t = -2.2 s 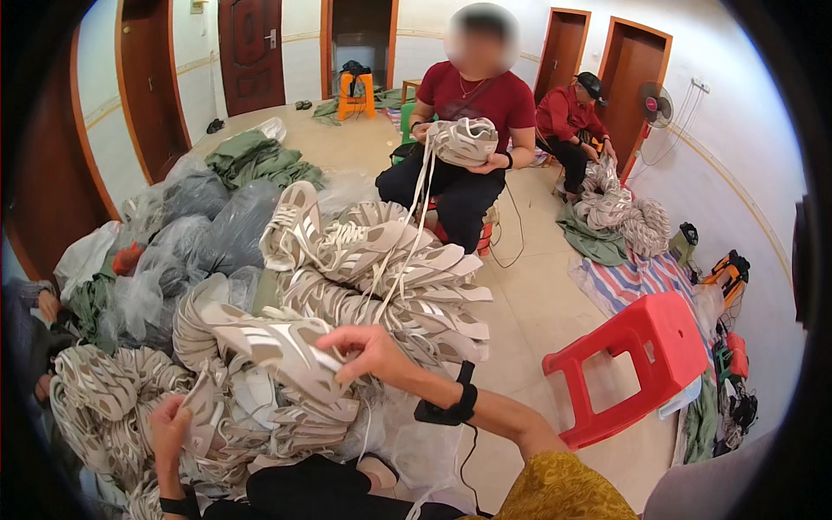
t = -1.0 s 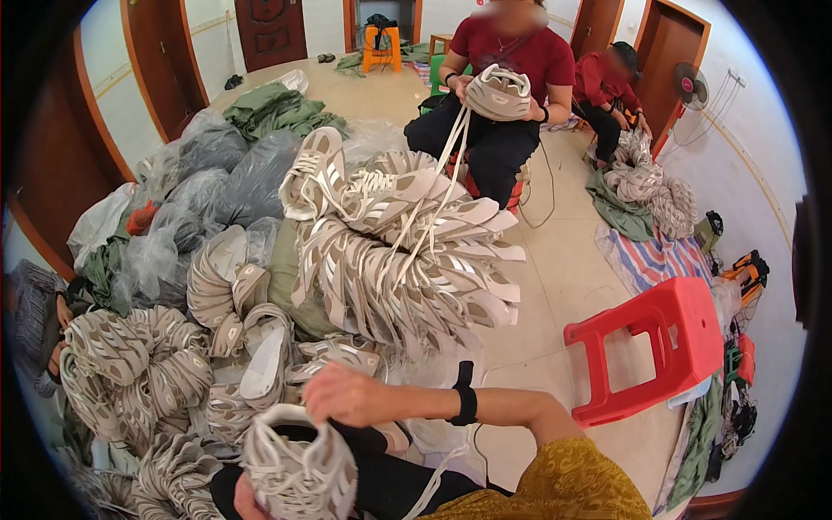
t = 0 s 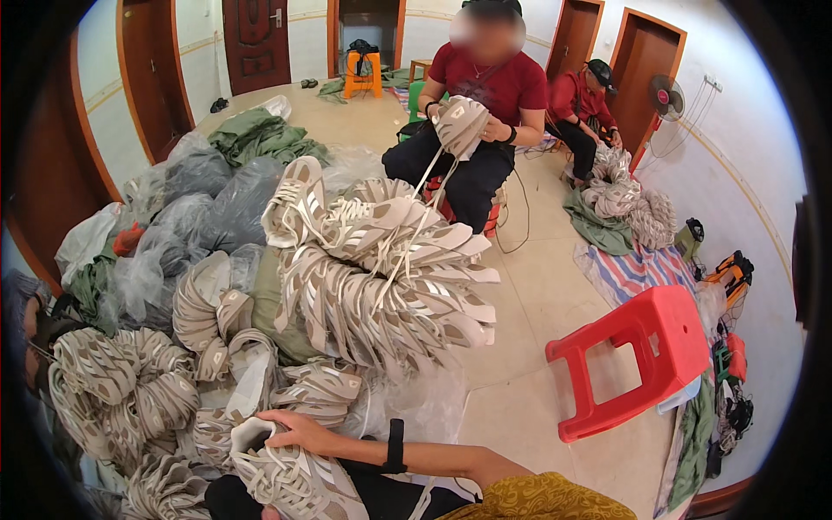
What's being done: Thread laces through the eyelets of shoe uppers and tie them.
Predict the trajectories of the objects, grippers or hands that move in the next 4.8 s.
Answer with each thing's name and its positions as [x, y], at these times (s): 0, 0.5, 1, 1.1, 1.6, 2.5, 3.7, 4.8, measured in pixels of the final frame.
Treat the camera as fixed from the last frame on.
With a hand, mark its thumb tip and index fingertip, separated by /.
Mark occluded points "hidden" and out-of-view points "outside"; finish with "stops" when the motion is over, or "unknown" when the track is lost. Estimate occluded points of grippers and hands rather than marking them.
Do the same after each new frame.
beige and white shoe upper: [293, 476] [295, 467] [291, 481] [290, 479] [283, 483] [281, 487] [275, 491] [292, 480]
cream shoelace: [279, 478] [292, 466] [287, 481] [286, 479] [279, 484] [280, 490] [275, 506] [281, 489]
left hand: [274, 509]/[280, 500] [321, 506]/[296, 485] outside/[293, 505] outside/[287, 504] [271, 503]/[263, 494] [267, 505]/[263, 501] outside [335, 490]/[329, 488]
right hand: [270, 443]/[260, 417] [287, 427]/[278, 407] [302, 365]/[295, 341] [308, 381]/[298, 358] [299, 467]/[280, 471] [322, 486]/[300, 481] [290, 498]/[277, 497] [269, 487]/[245, 484]

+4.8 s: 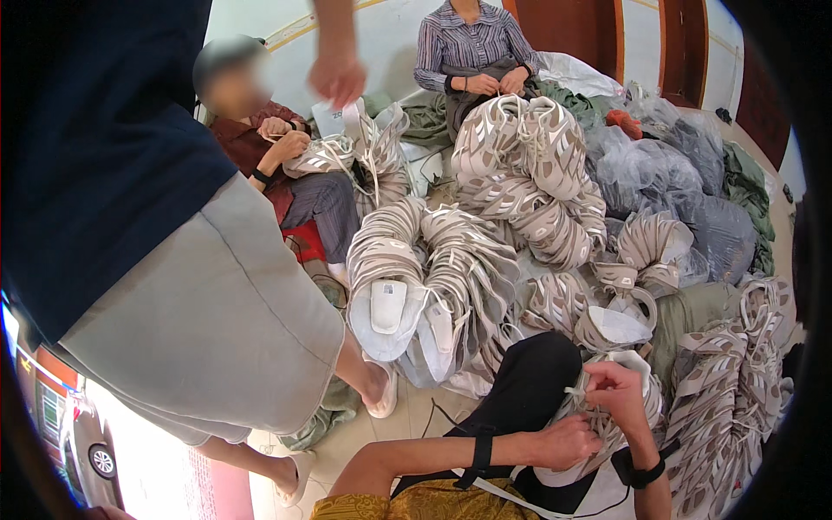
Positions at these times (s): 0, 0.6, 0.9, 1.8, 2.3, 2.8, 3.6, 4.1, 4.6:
cream shoelace: [582, 406] [597, 406] stops
right hand: [589, 397]/[588, 374] [754, 384]/[761, 366] [770, 387]/[775, 375] [757, 355]/[760, 341] [739, 361]/[743, 345] [717, 388]/[722, 370] [691, 408]/[698, 389] [653, 407]/[662, 385] [623, 399]/[632, 377]

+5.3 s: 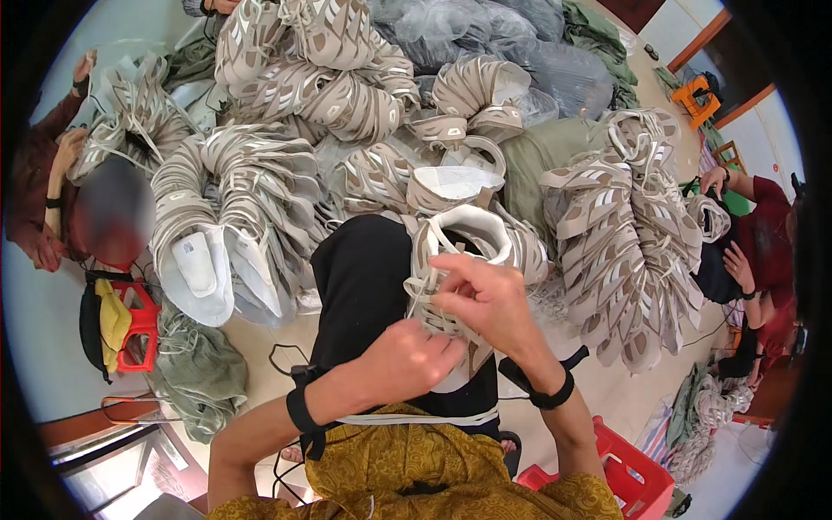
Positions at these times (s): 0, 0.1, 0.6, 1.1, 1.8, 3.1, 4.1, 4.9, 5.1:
cream shoelace: [432, 299] [431, 302] [431, 307] [416, 325] [440, 314] [446, 301] [449, 315] [455, 316] [471, 324]
left hand: [437, 359]/[443, 350] [429, 364]/[436, 352] [409, 377]/[400, 366] [410, 410]/[419, 392] [430, 327]/[420, 309] [482, 336]/[463, 334] [418, 293]/[435, 278] [461, 283]/[452, 284] [464, 293]/[451, 293]
right hand: [446, 295]/[439, 263] [452, 285]/[447, 253] [454, 287]/[453, 246] [412, 315]/[399, 298] [440, 367]/[430, 343] [481, 373]/[479, 363] [488, 323]/[492, 291] [475, 317]/[475, 288] [506, 361]/[505, 350]

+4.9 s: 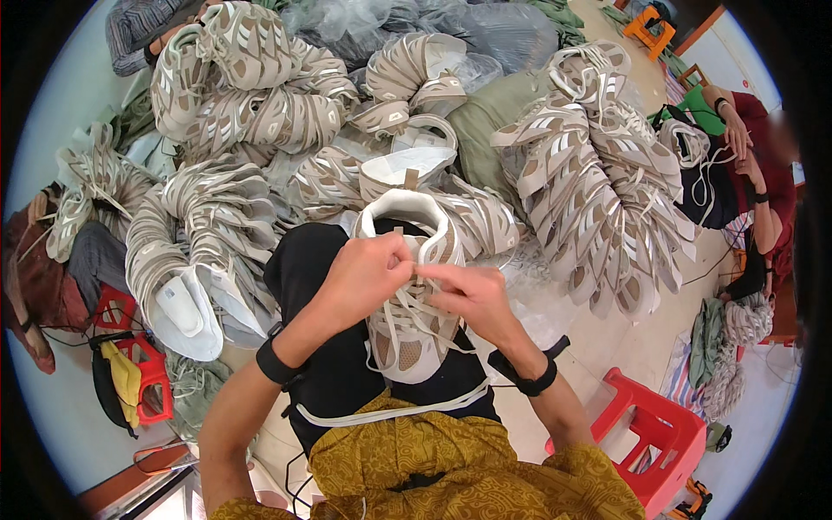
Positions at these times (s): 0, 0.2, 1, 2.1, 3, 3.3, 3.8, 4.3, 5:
cream shoelace: [411, 302] [427, 307] [416, 306] [385, 296] [392, 306] [374, 308] [359, 342] [367, 329] [334, 323]
left hand: [409, 267]/[402, 270] [412, 277]/[401, 279] [489, 420]/[478, 412] [357, 273]/[353, 260] [345, 295]/[356, 313] [361, 303]/[361, 319] [321, 363]/[335, 374] [352, 318]/[354, 333] [140, 234]/[152, 218]
right hand: [433, 299]/[424, 269] [476, 338]/[470, 327] [456, 333]/[451, 322] [400, 287]/[375, 260] [359, 388]/[359, 381] [368, 375]/[356, 370] [355, 338]/[344, 332] [356, 437]/[348, 430] [415, 304]/[392, 286]

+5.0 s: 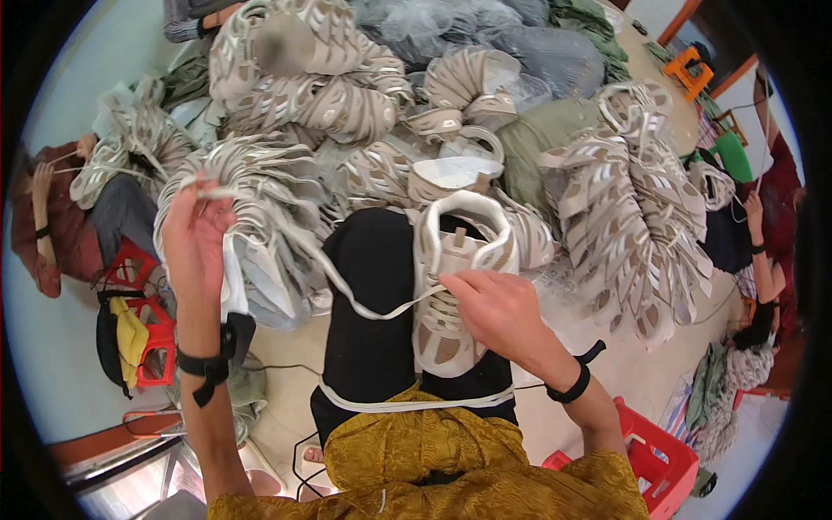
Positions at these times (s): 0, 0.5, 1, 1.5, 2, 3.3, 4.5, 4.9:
cream shoelace: [390, 309] [431, 298] [446, 296] [455, 289] [425, 287] [445, 271] [461, 288] [464, 290]
left hand: [190, 189]/[205, 175] [399, 270]/[393, 245] [450, 282]/[460, 265] [444, 273]/[446, 263] [398, 220]/[392, 215] [363, 213]/[371, 200] [473, 284]/[477, 257] [470, 287]/[461, 285]
right hand: [465, 303]/[450, 282] [472, 275]/[454, 261] [475, 277]/[471, 270] [481, 323]/[483, 298] [504, 310]/[502, 257] [472, 291]/[454, 273] [486, 270]/[475, 242] [488, 266]/[475, 239]

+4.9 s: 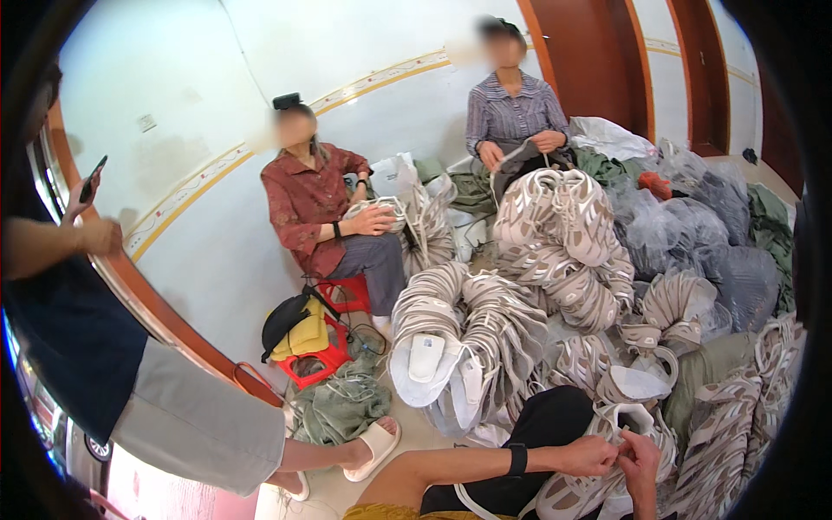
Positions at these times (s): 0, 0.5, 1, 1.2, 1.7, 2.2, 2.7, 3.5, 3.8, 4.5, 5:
cream shoelace: [598, 468] [600, 468] [601, 464] [599, 470] [599, 482] [597, 477] [594, 490] [584, 506] [594, 479] [590, 465] [585, 470]
left hand: [603, 468]/[598, 464] [615, 466]/[601, 471] [598, 495]/[589, 495] [592, 492]/[585, 489] outside/[581, 514] [579, 519]/[570, 518] [601, 509]/[585, 515] outside [582, 466]/[596, 454] [571, 459]/[577, 456] [578, 448]/[590, 442]
right hand: [623, 458]/[626, 435] [622, 456]/[630, 434] [616, 464]/[622, 443] [606, 486]/[611, 471] outside outside/[598, 518] outside outside [649, 512]/[652, 498] [617, 455]/[623, 433] [608, 449]/[607, 428]

